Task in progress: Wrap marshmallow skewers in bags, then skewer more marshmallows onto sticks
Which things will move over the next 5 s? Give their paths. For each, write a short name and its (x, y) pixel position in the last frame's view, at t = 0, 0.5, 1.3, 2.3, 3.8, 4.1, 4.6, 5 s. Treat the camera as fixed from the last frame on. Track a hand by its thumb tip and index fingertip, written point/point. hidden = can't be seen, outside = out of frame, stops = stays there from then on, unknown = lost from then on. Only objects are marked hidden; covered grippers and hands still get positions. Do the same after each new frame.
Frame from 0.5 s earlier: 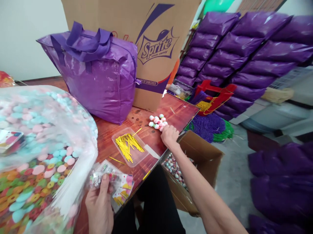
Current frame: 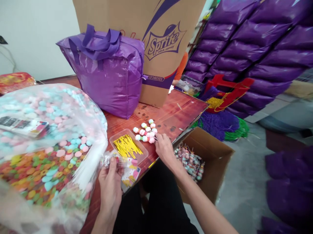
pink marshmallow skewer: (144, 133) (143, 133) (130, 140) (131, 140) (133, 169) (128, 170) (125, 168) (120, 167)
left hand: (116, 157)/(114, 157) (111, 155)/(111, 158) (116, 158)/(116, 157) (107, 161)/(109, 160) (104, 157)/(107, 159) (115, 159)/(115, 156) (120, 160)/(121, 158) (119, 162)/(121, 160)
right hand: (157, 141)/(154, 137) (157, 138)/(155, 140) (129, 163)/(131, 162) (132, 158)/(137, 169) (148, 180)/(154, 195) (143, 183)/(149, 196) (139, 180)/(140, 194) (133, 181)/(132, 192)

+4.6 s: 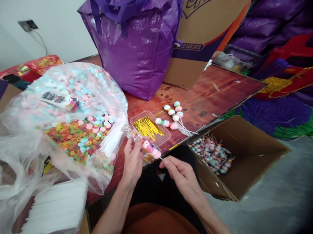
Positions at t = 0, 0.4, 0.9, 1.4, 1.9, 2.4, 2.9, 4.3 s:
pink marshmallow skewer: (147, 146) (141, 144) (133, 138) (123, 141) (125, 133) (133, 128) (143, 130) (142, 132)
clear printed candy bag: (140, 141) (139, 143) (134, 140) (123, 141) (125, 133) (133, 129) (143, 131) (142, 132)
gold twist tie: hidden hidden hidden hidden hidden (149, 136) (141, 146) (143, 153)
left hand: (143, 137)/(143, 136) (141, 139)/(143, 138) (144, 146)/(149, 145) (130, 149)/(136, 144) (129, 144)/(128, 146) (132, 139)/(132, 142) unknown
right hand: (161, 159)/(161, 170) (154, 158)/(152, 168) (147, 158)/(148, 170) (136, 150)/(137, 164) (152, 132)/(150, 133) (150, 136)/(148, 137) (143, 146)/(142, 150) (147, 151)/(142, 156)

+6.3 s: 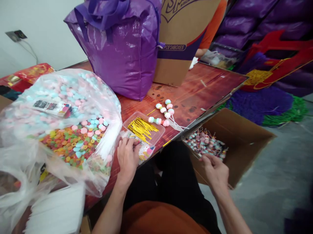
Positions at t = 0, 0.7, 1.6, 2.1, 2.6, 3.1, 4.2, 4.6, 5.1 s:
blue, green and pink marshmallow skewer: (159, 122) (159, 122) (159, 122) (159, 121) (170, 117) (152, 148) (144, 147) (141, 146) (140, 145)
clear printed candy bag: (138, 146) (138, 156) (136, 147) (124, 140) (126, 138) (127, 140) (132, 139) stops
left hand: (137, 144)/(137, 144) (133, 152)/(131, 156) (136, 143)/(134, 144) (126, 136)/(124, 140) (121, 133)/(122, 133) (120, 133)/(123, 134) (134, 137)/(135, 134) (137, 139)/(140, 138) (135, 138)/(138, 138)
right hand: (202, 152)/(201, 155) (143, 154)/(145, 157) (149, 149)/(155, 161) (172, 126)/(169, 126) (178, 127)/(176, 130) (171, 156)/(166, 156) (156, 156)/(156, 167) (152, 154)/(154, 165) (154, 153)/(154, 162)

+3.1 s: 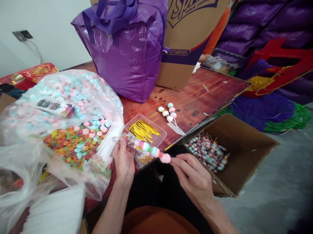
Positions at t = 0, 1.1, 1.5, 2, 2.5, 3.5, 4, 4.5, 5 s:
blue, green and pink marshmallow skewer: (154, 151) (146, 150) (143, 149) (142, 148) (139, 148) (138, 148) (136, 147) (133, 145) (138, 149)
clear printed candy bag: (130, 142) (134, 142) (137, 144) (136, 144) (135, 145) (135, 145) (132, 144) (132, 144) (135, 147)
left hand: (123, 135)/(126, 136) (137, 140)/(137, 137) (139, 142)/(143, 141) (137, 141)/(140, 141) (136, 141)/(140, 142) (135, 141)/(139, 141) (132, 141)/(136, 140) (136, 142)/(140, 144) (131, 140)/(138, 144)
right hand: (174, 161)/(169, 161) (158, 160)/(158, 171) (154, 158)/(156, 170) (157, 157)/(156, 167) (152, 156)/(155, 169) (147, 156)/(148, 166) (150, 158)/(147, 160) (146, 159)/(143, 165) (154, 161)/(148, 165)

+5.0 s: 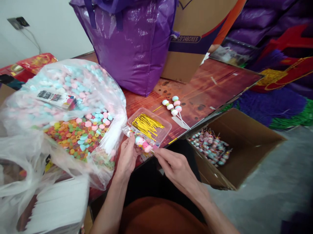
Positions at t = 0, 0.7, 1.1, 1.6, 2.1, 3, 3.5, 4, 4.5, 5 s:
blue, green and pink marshmallow skewer: (142, 142) (137, 139) (141, 140) (140, 139) (143, 135) (141, 137) (141, 136) (139, 137) (140, 143) (139, 145)
clear printed candy bag: (139, 140) (137, 139) (139, 139) (139, 138) (142, 134) (140, 136) (140, 136) (139, 137) (140, 142) (139, 144)
left hand: (135, 132)/(142, 137) (136, 134)/(143, 137) (142, 138)/(145, 138) (144, 139)/(147, 140) (146, 144)/(147, 145) (140, 143)/(140, 148) (142, 146)/(144, 143) (142, 143)/(142, 145) (144, 154)/(145, 159) (134, 142)/(138, 141)
right hand: (158, 154)/(152, 158) (153, 151)/(146, 149) (151, 149)/(149, 152) (150, 149)/(148, 154) (152, 147)/(149, 150) (153, 147)/(150, 153) (151, 148)/(148, 153) (149, 150)/(147, 156) (154, 153)/(151, 161) (153, 156)/(150, 162)

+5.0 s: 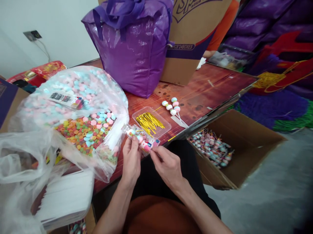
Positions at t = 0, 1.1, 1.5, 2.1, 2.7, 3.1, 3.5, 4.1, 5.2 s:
blue, green and pink marshmallow skewer: (140, 140) (139, 138) (135, 134) (129, 135) (119, 134) (120, 131) (130, 129) (144, 129) (148, 129)
clear printed candy bag: (140, 139) (140, 139) (137, 136) (130, 135) (119, 135) (120, 132) (130, 129) (144, 129) (148, 130)
gold twist tie: hidden hidden hidden hidden hidden hidden (136, 138) (139, 141) (150, 146)
left hand: (136, 136)/(139, 137) (148, 139)/(147, 139) (145, 137)/(147, 137) (138, 145)/(143, 140) (124, 141)/(125, 147) (124, 142)/(125, 144) (132, 139)/(130, 141) (141, 139)/(141, 145) (149, 142)/(148, 145)
right hand: (153, 150)/(150, 155) (150, 146)/(153, 152) (153, 154)/(155, 163) (141, 146)/(145, 161) (139, 132)/(137, 133) (134, 128)/(134, 130) (138, 135)/(141, 132) (145, 143)/(146, 148) (154, 146)/(149, 147)

